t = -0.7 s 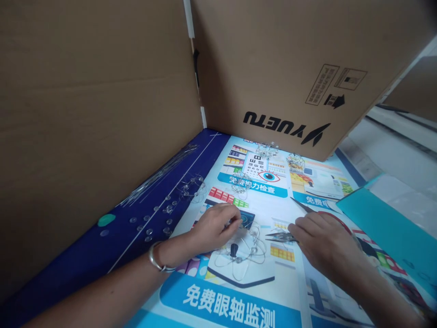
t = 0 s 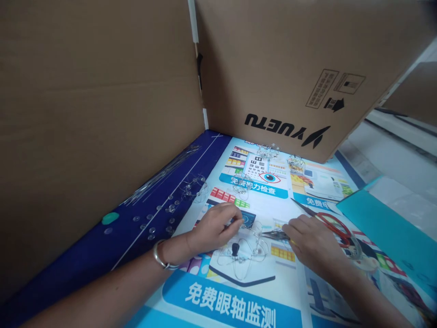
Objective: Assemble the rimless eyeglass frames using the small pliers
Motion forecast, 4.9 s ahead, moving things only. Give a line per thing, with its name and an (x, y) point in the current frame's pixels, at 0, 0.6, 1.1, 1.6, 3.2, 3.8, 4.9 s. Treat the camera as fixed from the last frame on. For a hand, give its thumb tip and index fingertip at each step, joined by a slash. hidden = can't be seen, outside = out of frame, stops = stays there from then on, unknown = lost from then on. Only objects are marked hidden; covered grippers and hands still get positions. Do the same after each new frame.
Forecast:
small yellow-handled pliers: (281, 235) (264, 242) (266, 246) (263, 255) (298, 225) (285, 225) (293, 236)
left hand: (240, 220)/(240, 223) (240, 220)/(240, 222) (239, 219)/(239, 222) (237, 213)/(236, 217) (221, 186)/(224, 202) (221, 186)/(222, 203) (244, 229)/(242, 219)
right hand: (292, 235)/(287, 234) (275, 242)/(270, 241) (278, 245)/(273, 244) (278, 251)/(275, 255) (311, 228)/(303, 222) (291, 231)/(285, 221) (298, 240)/(295, 235)

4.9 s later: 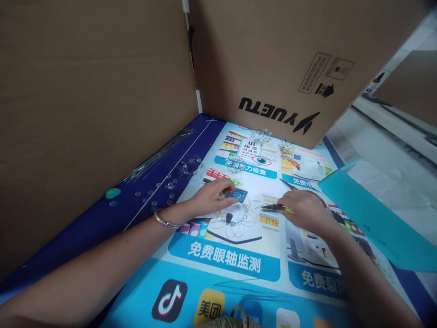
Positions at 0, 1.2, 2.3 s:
small yellow-handled pliers: (277, 208) (300, 207) (280, 208)
left hand: (236, 201)/(234, 194) (233, 190)/(231, 191) (212, 164)/(218, 175)
right hand: (282, 210)/(280, 207) (305, 209)/(305, 207) (298, 208)/(289, 209)

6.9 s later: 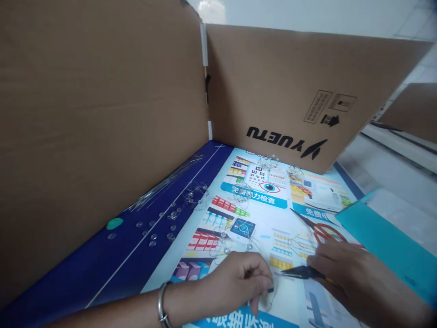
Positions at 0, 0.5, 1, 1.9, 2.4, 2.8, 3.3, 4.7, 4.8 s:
small yellow-handled pliers: (302, 272) (292, 275) (281, 283) (285, 286) (297, 261) (295, 250) (280, 251) (275, 258) (273, 257)
looped wire frame with clear beads: (242, 264) (249, 268) (248, 265) (247, 267) (248, 260) (249, 257) (248, 254) (248, 258) (247, 258)
left hand: (271, 282)/(267, 290) (270, 271)/(265, 278) (271, 271)/(265, 278) (266, 280)/(262, 287) (267, 270)/(263, 272) (262, 257)/(258, 261) (255, 243)/(252, 249) (255, 243)/(252, 246) (253, 239)/(251, 243)
right hand: (320, 274)/(320, 277) (302, 280)/(304, 280) (294, 282)/(294, 284) (299, 283)/(302, 291) (311, 260)/(310, 266) (301, 257)/(297, 251) (280, 258)/(278, 255) (271, 261)/(274, 268) (271, 259)/(274, 267)

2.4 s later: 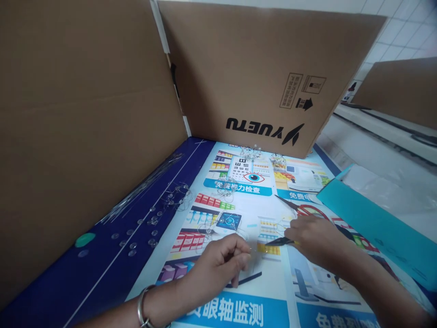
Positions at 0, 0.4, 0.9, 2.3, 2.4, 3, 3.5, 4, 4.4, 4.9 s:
small yellow-handled pliers: (281, 241) (278, 232) (263, 236) (259, 243) (258, 242) (259, 225) (252, 218) (253, 220) (252, 219) (250, 211)
looped wire frame with clear beads: (231, 251) (232, 247) (230, 244) (230, 248) (229, 248) (220, 243) (220, 239) stops
left hand: (249, 256)/(247, 258) (243, 244)/(241, 249) (236, 232)/(235, 239) (235, 233)/(234, 236) (233, 229)/(233, 233) (202, 192)/(203, 199) (207, 195)/(207, 205) (208, 196)/(208, 207) (214, 208)/(212, 213) (215, 212)/(213, 219)
right hand: (294, 238)/(294, 244) (283, 238)/(279, 233) (262, 242)/(261, 240) (255, 247)/(259, 253) (255, 245)/(259, 252) (257, 230)/(257, 228) (252, 222)/(251, 220) (253, 223)/(252, 220) (254, 222)/(251, 218) (251, 214)/(248, 209)

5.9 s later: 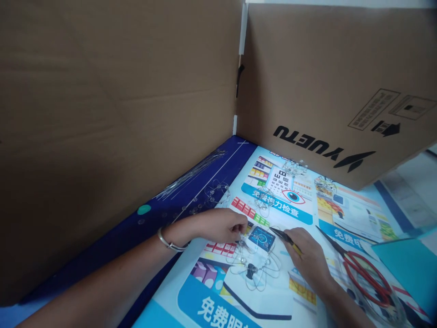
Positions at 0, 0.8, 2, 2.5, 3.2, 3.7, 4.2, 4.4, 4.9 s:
small yellow-handled pliers: (285, 238) (285, 239) (278, 237) stops
left hand: (236, 237)/(244, 238) (251, 248)/(254, 254) (259, 232)/(259, 235) (257, 237)/(262, 233) (257, 229)/(264, 231) (261, 239)/(265, 231) (257, 236)/(263, 231) stops

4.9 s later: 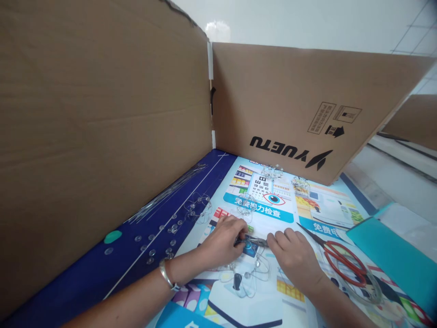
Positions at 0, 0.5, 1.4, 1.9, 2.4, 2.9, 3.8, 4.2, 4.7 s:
small yellow-handled pliers: (262, 242) (261, 244) (261, 243) (261, 246) (260, 246) (260, 245) (271, 234) (268, 233) (266, 235)
looped wire frame with clear beads: (244, 271) (244, 271) (244, 270) (243, 273) (242, 273) (243, 273) (252, 256) stops
left hand: (240, 241)/(245, 236) (238, 242)/(244, 237) (238, 244)/(245, 240) (235, 244)/(242, 244) (237, 243)/(240, 245) (244, 238)/(240, 246) (253, 227)/(250, 233) stops
right hand: (276, 244)/(270, 237) (276, 245)/(269, 240) (275, 244)/(269, 240) (273, 245)/(269, 243) (273, 246)/(269, 243) (274, 244)/(268, 241) (284, 235)/(278, 233) stops

